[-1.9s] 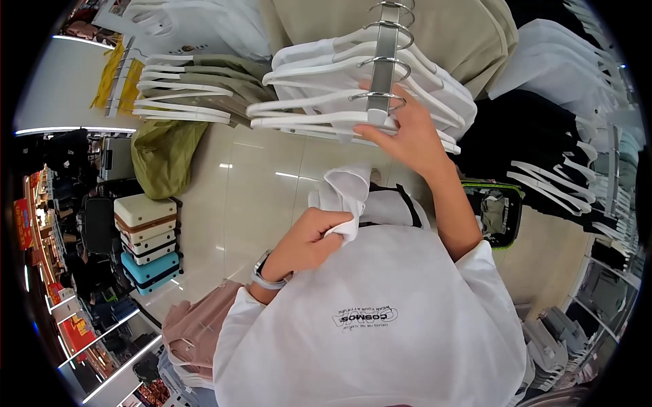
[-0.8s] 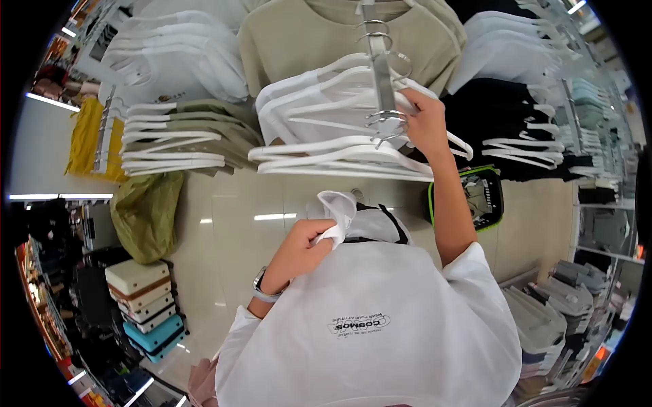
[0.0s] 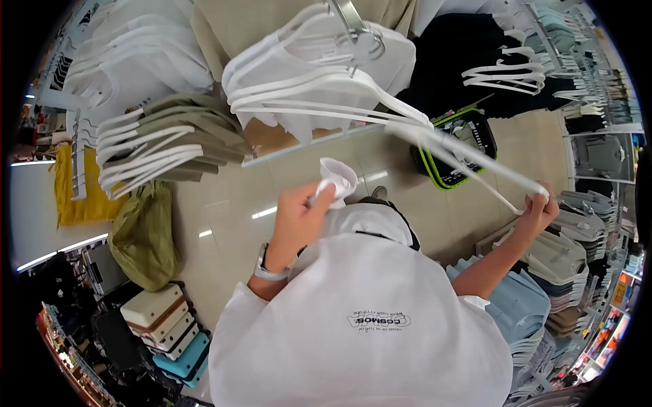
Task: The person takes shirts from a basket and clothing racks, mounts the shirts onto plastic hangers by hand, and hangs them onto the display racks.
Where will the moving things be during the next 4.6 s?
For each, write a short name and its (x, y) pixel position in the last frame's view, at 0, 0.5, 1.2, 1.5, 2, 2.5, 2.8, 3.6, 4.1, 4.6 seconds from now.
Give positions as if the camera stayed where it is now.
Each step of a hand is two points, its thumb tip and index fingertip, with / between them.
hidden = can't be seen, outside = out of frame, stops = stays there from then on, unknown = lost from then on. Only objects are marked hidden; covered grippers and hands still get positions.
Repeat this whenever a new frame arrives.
white T-shirt: (335, 183) (370, 178) (419, 184) (410, 181) (387, 191) (392, 201) (416, 204) (458, 205) (454, 175) (439, 170)
white plastic hanger: (494, 169) (502, 185) (449, 167) (443, 155) (373, 169) (359, 188) (375, 189) (465, 193) (487, 143) (490, 132)
left hand: (333, 189)/(336, 190) (384, 191)/(370, 204) (433, 185)/(422, 176) (430, 174)/(424, 164) (360, 183)/(326, 188) (335, 192)/(306, 187) (374, 197)/(345, 195) (476, 206)/(457, 187) (396, 187)/(386, 167) (370, 171)/(366, 178)
right hand: (540, 190)/(533, 188) (522, 192)/(519, 174) (465, 169)/(481, 160) (412, 228)/(406, 201) (474, 169)/(438, 165) (497, 155)/(479, 153) (493, 203)/(490, 188) (493, 198)/(498, 182) (522, 169)/(525, 156) (513, 152)/(517, 142)

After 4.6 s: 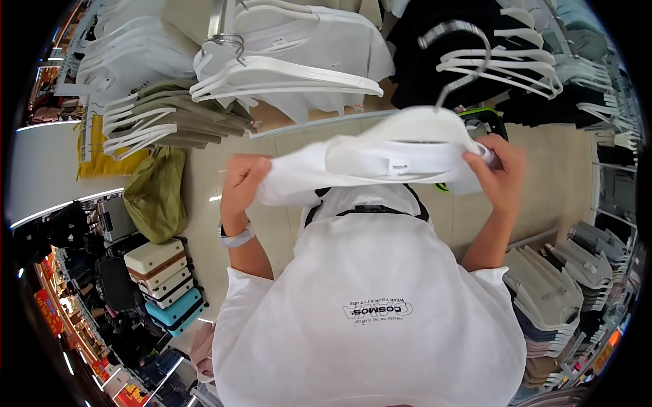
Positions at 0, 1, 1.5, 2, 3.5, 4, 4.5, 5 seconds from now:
white T-shirt: (367, 166) (462, 138) (332, 69) (264, 77) (304, 65) stops
white plastic hanger: (423, 124) (476, 81) (310, 29) (261, 36) hidden hidden hidden hidden
left hand: (261, 159)/(269, 165) (244, 69)/(224, 56) (269, 78)/(261, 74) (206, 81)/(197, 71) (388, 153)/(376, 154) (456, 159)/(451, 153) (458, 163)/(454, 162) (464, 149)/(456, 155)
right hand: (465, 155)/(475, 144) (511, 119)/(522, 123) (356, 38)/(369, 33) (310, 42)/(317, 38) (435, 189)/(430, 189) (454, 188)/(451, 185) (462, 170)/(468, 169) (460, 158)/(462, 156)

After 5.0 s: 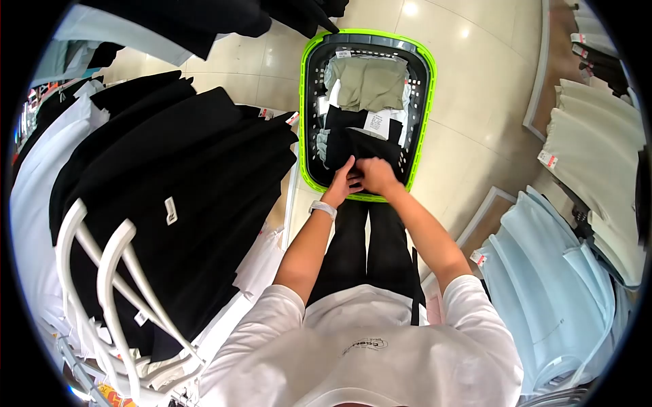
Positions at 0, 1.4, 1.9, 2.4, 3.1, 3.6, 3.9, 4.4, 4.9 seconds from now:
black T-shirt: (362, 150) (316, 301) (296, 370) (293, 391) (283, 382) (273, 394) (283, 395) (286, 381) (302, 387)
left hand: (353, 158)/(360, 166) (291, 380)/(273, 370) outside/(258, 404) outside outside outside outside outside outside
right hand: (363, 179)/(362, 171) (323, 357)/(305, 345) outside/(293, 403) outside outside outside outside outside outside

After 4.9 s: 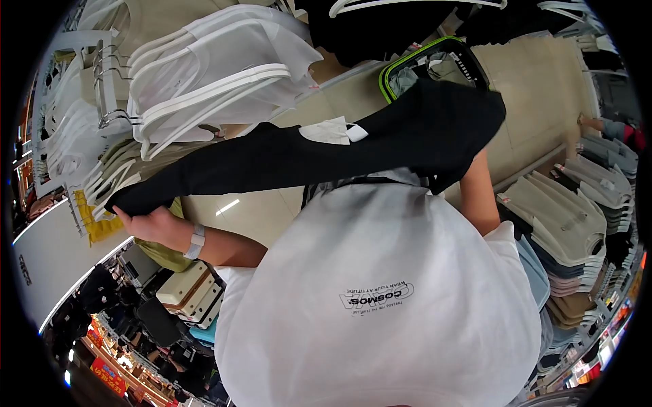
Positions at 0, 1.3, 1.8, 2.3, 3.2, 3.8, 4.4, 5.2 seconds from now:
black T-shirt: (341, 151) (495, 183) (534, 174) (550, 172) (549, 143) (526, 129) (586, 135) (607, 113)
left hand: (116, 209)/(118, 193) (481, 199)/(492, 172) (474, 128)/(476, 118) (502, 164)/(506, 138) (470, 94)/(471, 81) (538, 142)/(543, 132) (566, 101)/(572, 98) (596, 107)/(595, 100)
right hand: (482, 95)/(462, 74) (557, 220)/(541, 267) (584, 191)/(577, 205) (589, 175)/(590, 183) (576, 173)/(572, 164) (517, 136)/(517, 121) (596, 163)/(596, 153) (618, 132)/(616, 127)

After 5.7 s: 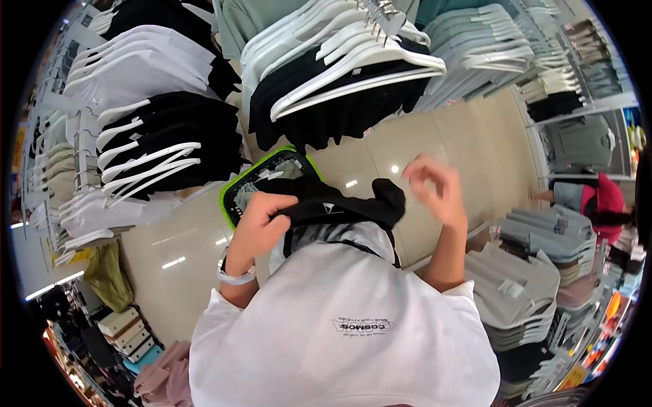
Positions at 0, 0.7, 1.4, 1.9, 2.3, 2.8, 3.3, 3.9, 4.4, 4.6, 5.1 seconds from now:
black T-shirt: (336, 207) (355, 173) (360, 180) (345, 182) (366, 164) (396, 146) (410, 150) (383, 201) (383, 178) (390, 177) (384, 185)
white plastic hanger: (367, 48) (367, 48) (407, 37) (508, 59) (498, 139) (483, 126) (429, 126) (392, 126) (332, 179) (343, 187) (311, 189)
left hand: (283, 222)/(281, 215) (356, 217)/(356, 208) (358, 205)/(351, 220) (325, 179)/(324, 191) (359, 172)/(354, 185) (389, 167)/(384, 167) (415, 160)/(404, 159) (383, 172)/(369, 173) (324, 207)/(310, 212) (337, 196)/(324, 199) (278, 197)/(276, 218)
right hand: (412, 187)/(410, 178) (399, 51)/(403, 49) (417, 39)/(431, 48) (560, 76)/(555, 71) (544, 117)/(533, 113) (525, 115)/(513, 100) (444, 127)/(442, 120) (402, 221)/(390, 208) (443, 110)/(422, 129) (443, 108)/(422, 125) (468, 113)/(452, 119)

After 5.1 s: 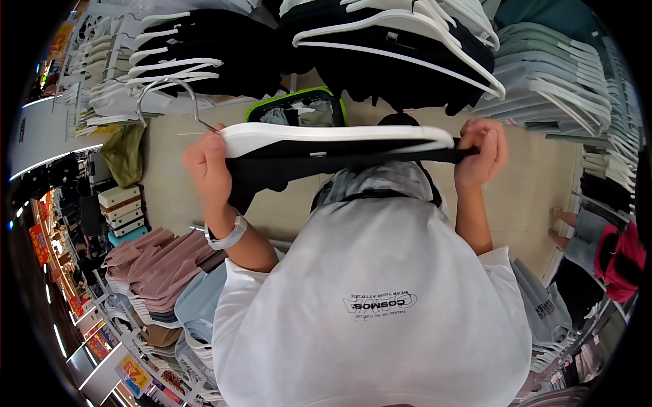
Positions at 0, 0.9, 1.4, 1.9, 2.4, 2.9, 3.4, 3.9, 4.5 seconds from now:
black T-shirt: (331, 160) (364, 144) (393, 140) (442, 159) (491, 177) (515, 167) (398, 80) (377, 80) (368, 84)
white plastic hanger: (280, 134) (332, 139) (413, 104) (472, 148) (521, 158) (546, 116) (405, 17) (397, 20) (397, 20)
white plastic hanger: (407, 20) (407, 20) (407, 20) (410, 23) (373, 41) (385, 52) (400, 52) (404, 38) (404, 38)
left hand: (216, 133)/(223, 150) (316, 149)/(301, 129) (301, 128)/(289, 129) (382, 40)/(374, 18) (348, 38)/(323, 42) (364, 54)/(340, 64) (364, 51)/(354, 67) (306, 46)/(292, 35) (277, 85)/(276, 79)
right hand: (494, 129)/(472, 127) (423, 154)/(420, 135) (459, 150)/(472, 148) (501, 176)/(513, 178) (537, 198)/(544, 207) (565, 164)/(573, 179) (453, 58)/(476, 66) (446, 59)/(457, 65) (484, 85)/(484, 78)

